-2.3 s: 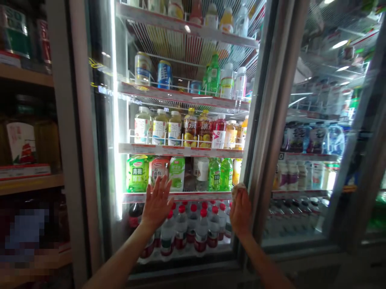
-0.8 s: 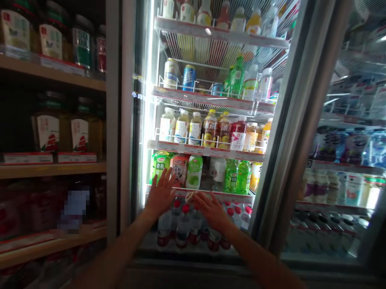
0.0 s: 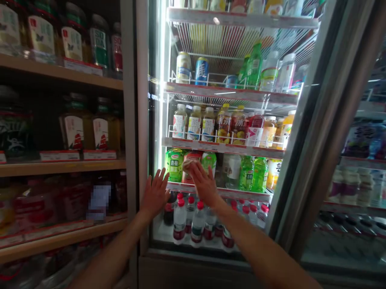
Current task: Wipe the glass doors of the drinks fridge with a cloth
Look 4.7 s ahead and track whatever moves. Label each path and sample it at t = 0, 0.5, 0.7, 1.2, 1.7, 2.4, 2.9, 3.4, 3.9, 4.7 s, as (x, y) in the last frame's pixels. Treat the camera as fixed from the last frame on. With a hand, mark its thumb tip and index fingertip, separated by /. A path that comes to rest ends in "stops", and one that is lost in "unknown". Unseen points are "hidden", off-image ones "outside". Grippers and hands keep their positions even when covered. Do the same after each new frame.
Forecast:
small beige cloth: (188, 166) (169, 167) (179, 204) (222, 203) (258, 202) (292, 155) (302, 121) (266, 101) (268, 83) (304, 74)
left hand: (166, 188)/(169, 174) (153, 191)/(157, 175) (155, 194)/(159, 178) (192, 196)/(197, 181) (214, 205)/(220, 192) (228, 173)/(233, 157) (227, 150)/(231, 132) (224, 122)/(222, 104) (223, 124)/(223, 104) (209, 102)/(206, 83)
right hand: (197, 183)/(189, 172) (179, 183)/(169, 173) (190, 207)/(179, 201) (235, 212)/(224, 202) (261, 213)/(262, 200) (284, 170)/(296, 157) (292, 139)/(306, 124) (264, 120)/(266, 103) (265, 104)/(265, 86) (285, 93)/(291, 75)

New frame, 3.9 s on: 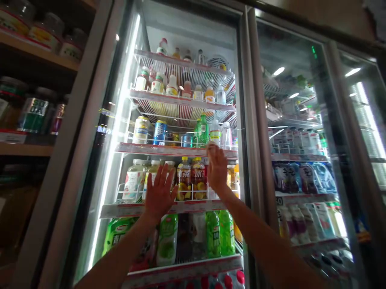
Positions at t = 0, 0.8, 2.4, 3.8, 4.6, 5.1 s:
small beige cloth: (212, 148) (234, 142) (238, 127) (151, 75) (234, 67) (224, 55)
left hand: (178, 186)/(175, 168) (163, 166)/(158, 149) (148, 130)/(142, 116) (127, 81)/(116, 58) (139, 57)/(131, 43) (138, 59)/(131, 48)
right hand: (213, 164)/(210, 150) (226, 154)/(226, 142) (235, 134)/(238, 125) (154, 88)/(149, 72) (228, 73)/(232, 69) (219, 64)/(221, 56)

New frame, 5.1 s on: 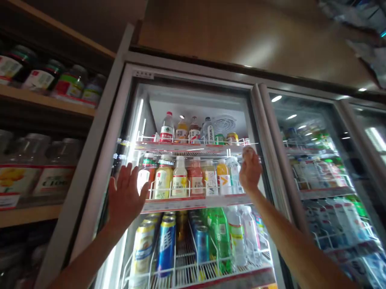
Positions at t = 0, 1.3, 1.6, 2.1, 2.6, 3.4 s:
small beige cloth: (248, 152) (155, 160) (186, 159) (220, 162) (227, 155) (240, 165)
left hand: (146, 184)/(137, 166) (127, 179)/(119, 160) (131, 180)/(125, 161) (149, 174)/(142, 157) (149, 175)/(142, 158) (153, 185)/(150, 166)
right hand: (243, 163)/(243, 150) (164, 176)/(154, 162) (190, 178)/(185, 163) (220, 174)/(218, 160) (226, 168)/(223, 155) (234, 175)/(234, 161)

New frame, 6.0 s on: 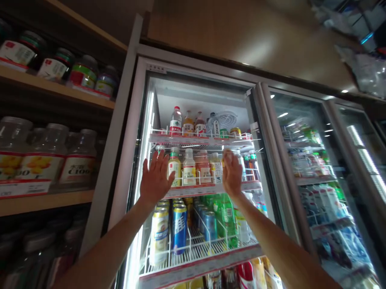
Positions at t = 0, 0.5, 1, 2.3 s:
small beige cloth: hidden hidden (239, 151) (214, 151)
left hand: (173, 171)/(169, 155) (172, 171)/(170, 155) (171, 172)/(170, 158) (216, 164)/(219, 154)

